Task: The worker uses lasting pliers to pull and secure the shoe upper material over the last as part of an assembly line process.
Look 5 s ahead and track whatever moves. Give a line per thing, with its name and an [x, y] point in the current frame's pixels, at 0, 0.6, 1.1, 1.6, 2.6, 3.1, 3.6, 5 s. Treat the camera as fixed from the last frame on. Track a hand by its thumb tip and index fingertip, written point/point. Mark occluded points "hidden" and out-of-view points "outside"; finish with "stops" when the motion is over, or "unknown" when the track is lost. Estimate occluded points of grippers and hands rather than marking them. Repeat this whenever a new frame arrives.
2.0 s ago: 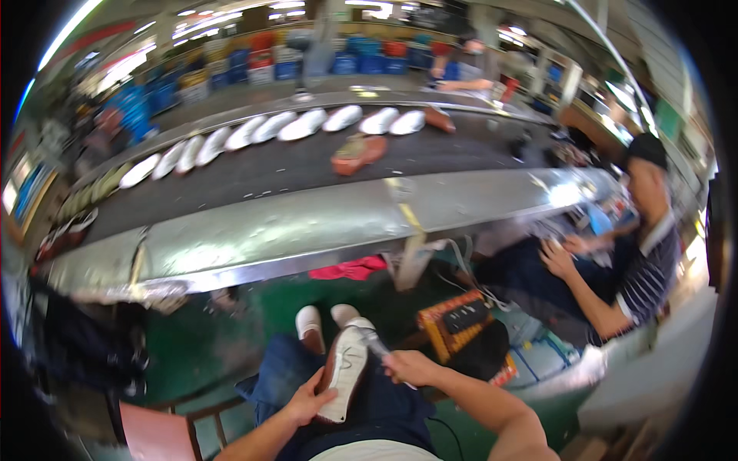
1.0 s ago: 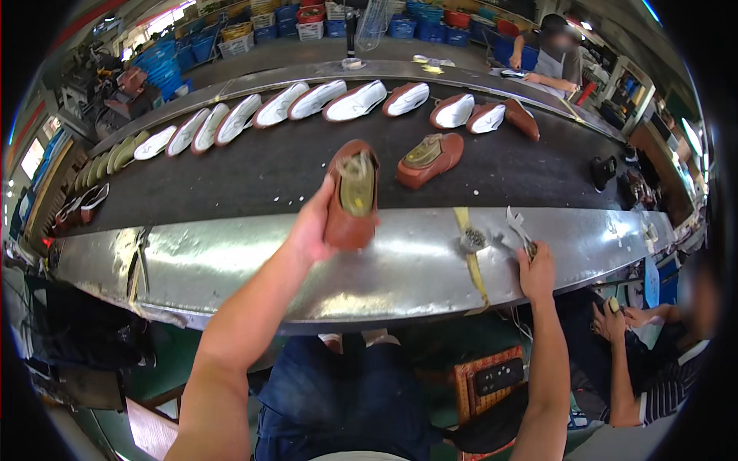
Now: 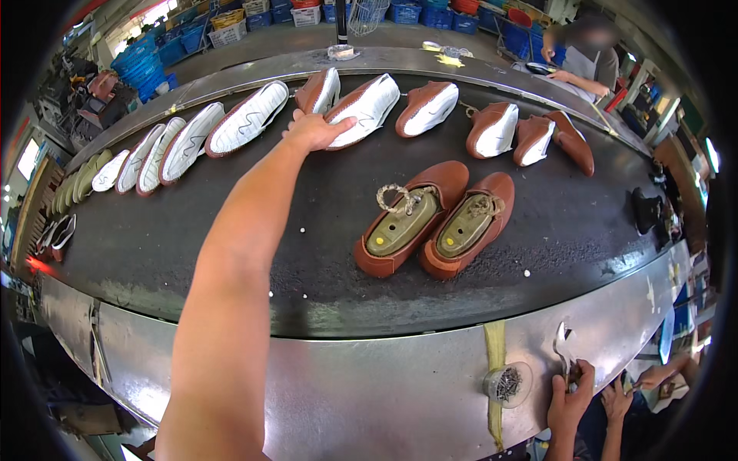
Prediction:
metal lasting pliers: [565, 357] [556, 333] [529, 424] outside outside outside outside outside
brown shoe on last: [362, 112] [173, 399] [179, 407] outside outside outside outside outside
brown shoe on last: [318, 93] [146, 317] stops
left hand: [349, 117]/[317, 122] [163, 421]/[138, 378] [205, 386]/[186, 332] outside outside outside outside outside
right hand: [559, 380]/[578, 363] [555, 359]/[576, 342] [506, 448]/[523, 432] outside outside outside outside outside

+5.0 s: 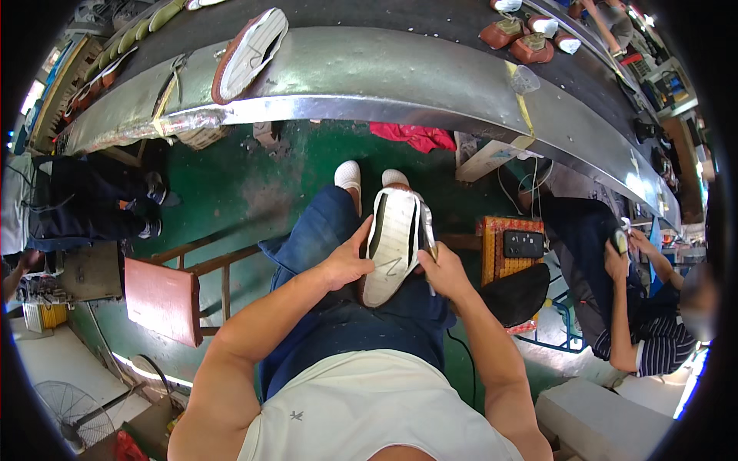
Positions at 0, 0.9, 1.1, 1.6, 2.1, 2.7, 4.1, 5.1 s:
metal lasting pliers: [429, 234] [403, 237] [415, 240] [411, 226] [454, 260] [413, 272] [405, 266] [413, 255]
brown shoe on last: [390, 245] [390, 242] [393, 238] [390, 241] [398, 228] [385, 257] stops
left hand: [372, 266]/[372, 224] [369, 243]/[361, 225] [381, 253]/[382, 224] [379, 268]/[377, 231] [371, 257]/[370, 207] [365, 264]/[367, 249] [376, 251]/[383, 221] [382, 255]/[372, 229]
right hand: [418, 261]/[424, 259] [420, 257]/[425, 243] [427, 256]/[436, 252] [416, 243]/[423, 247] [447, 269]/[442, 278] [423, 298]/[422, 286] [407, 281]/[398, 286] [417, 279]/[428, 282]

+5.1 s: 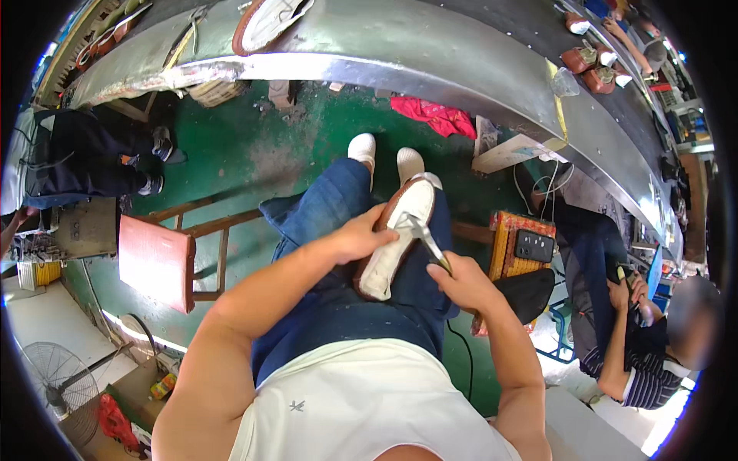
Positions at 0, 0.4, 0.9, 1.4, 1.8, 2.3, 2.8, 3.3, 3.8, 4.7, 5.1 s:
metal lasting pliers: [429, 242] [404, 280] [421, 252] [414, 289] [418, 294] [418, 294] [418, 294] [423, 264] [452, 239] [437, 253] [439, 239]
brown shoe on last: [394, 237] [395, 239] [403, 235] [418, 166] [435, 116] [437, 110] outside outside outside stops
brown shoe on last: [271, 22] [271, 22] [271, 22] [271, 22] [271, 22] [271, 22] [271, 22] [271, 22] [273, 15] [383, 240] [394, 236]
left hand: [395, 237]/[388, 207] [400, 239]/[395, 211] [386, 266]/[377, 220] [365, 165]/[403, 164] [378, 106]/[442, 117] [377, 109]/[444, 114] outside/[457, 8] outside outside [393, 205]/[400, 171] [406, 200]/[413, 170]
right hand: [430, 267]/[440, 272] [418, 296]/[426, 290] [423, 280]/[428, 288] [421, 300]/[432, 287] [437, 211]/[468, 166] [433, 197]/[445, 179] [456, 202]/[468, 180] [434, 272]/[444, 261] [459, 270]/[448, 255] [444, 266]/[422, 265] [440, 257]/[425, 255]

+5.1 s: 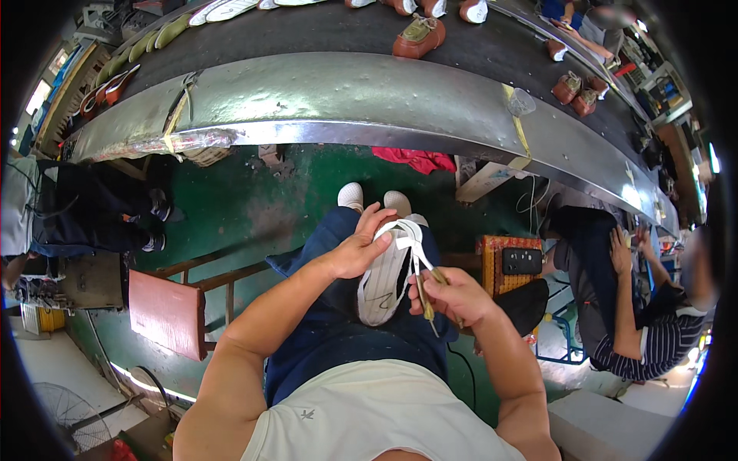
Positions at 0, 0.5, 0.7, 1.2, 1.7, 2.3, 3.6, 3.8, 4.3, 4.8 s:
metal lasting pliers: [420, 267] [411, 254] [407, 251] [418, 262] [440, 236] [453, 263] [429, 258] [435, 277] [410, 293] [390, 299]
brown shoe on last: [384, 272] [380, 269] [376, 267] [379, 266] [386, 272] [397, 290] [391, 273] [394, 276] [401, 275] [393, 269]
left hand: [390, 238]/[393, 211] [381, 231]/[386, 209] [375, 233]/[385, 208] [382, 226]/[384, 210] [383, 271]/[396, 234] [393, 314]/[402, 280] [376, 263]/[380, 253] [380, 279]/[396, 268] [381, 307]/[382, 264] [362, 255]/[374, 260]
right hand: [425, 284]/[412, 284] [404, 271]/[407, 270] [404, 271]/[408, 264] [420, 289]/[422, 292] [425, 262]/[427, 250] [411, 286]/[424, 266] [404, 278]/[410, 267] [414, 288]/[416, 281] [427, 312]/[427, 286] [396, 318]/[404, 312]

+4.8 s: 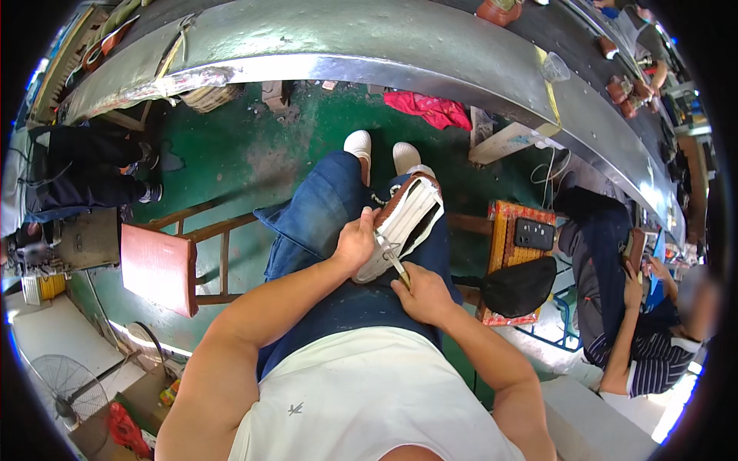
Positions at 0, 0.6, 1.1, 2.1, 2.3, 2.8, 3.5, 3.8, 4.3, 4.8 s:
metal lasting pliers: [394, 260] [428, 245] [425, 220] [428, 249] [419, 247] [428, 254] [435, 248] [404, 276] [428, 259] [501, 197]
brown shoe on last: [399, 227] [402, 231] [405, 227] [388, 238] [389, 239] [389, 238] [388, 240] [389, 241] [402, 237] [381, 230]
left hand: [367, 209]/[379, 215] [391, 236]/[402, 210] [391, 255]/[406, 219] [382, 200]/[392, 214] [379, 210]/[392, 215] [406, 223]/[398, 202] [410, 233]/[396, 216] [411, 235]/[399, 214] [385, 263]/[374, 218] [362, 253]/[363, 217]
right hand: [399, 282]/[408, 275] [430, 271]/[435, 268] [429, 236]/[435, 229] [438, 279]/[438, 259] [432, 268]/[435, 238] [428, 273]/[422, 274] [436, 272]/[444, 278] [418, 300]/[427, 288] [434, 286]/[435, 291] [500, 228]/[505, 216]

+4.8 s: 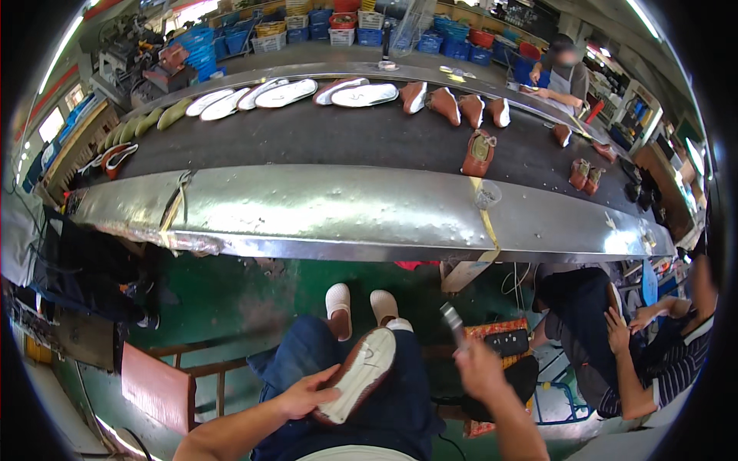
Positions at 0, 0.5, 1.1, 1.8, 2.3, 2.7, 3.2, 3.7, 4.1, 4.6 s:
metal lasting pliers: [457, 328] [528, 209] [527, 220] [534, 225] [526, 214] [532, 216] [498, 291] [384, 372] [379, 351] [381, 351]
brown shoe on last: [356, 375] [416, 137] [446, 147] stops
brown shoe on last: [366, 95] [366, 95] [366, 95] [377, 104] [304, 178] [312, 202] [337, 296] [356, 372] [353, 365] [360, 362]
brown shoe on last: [339, 89] [339, 89] [339, 89] [352, 93] [275, 155] [272, 169] stops
left hand: [340, 396]/[339, 366] [420, 139]/[420, 125] [356, 107]/[342, 93] [366, 116]/[345, 107] [264, 205]/[254, 181] [352, 180]/[344, 160] [347, 302]/[338, 241] [357, 353]/[356, 318] [349, 339]/[354, 312] [358, 328]/[362, 311]
right hand: [459, 355]/[465, 343] [525, 222]/[537, 215] [526, 235]/[539, 225] [529, 236]/[543, 229] [524, 228]/[537, 223] [532, 227]/[545, 222] [479, 320]/[477, 313] [385, 398]/[381, 394] [378, 368]/[385, 364] [390, 372]/[399, 367]

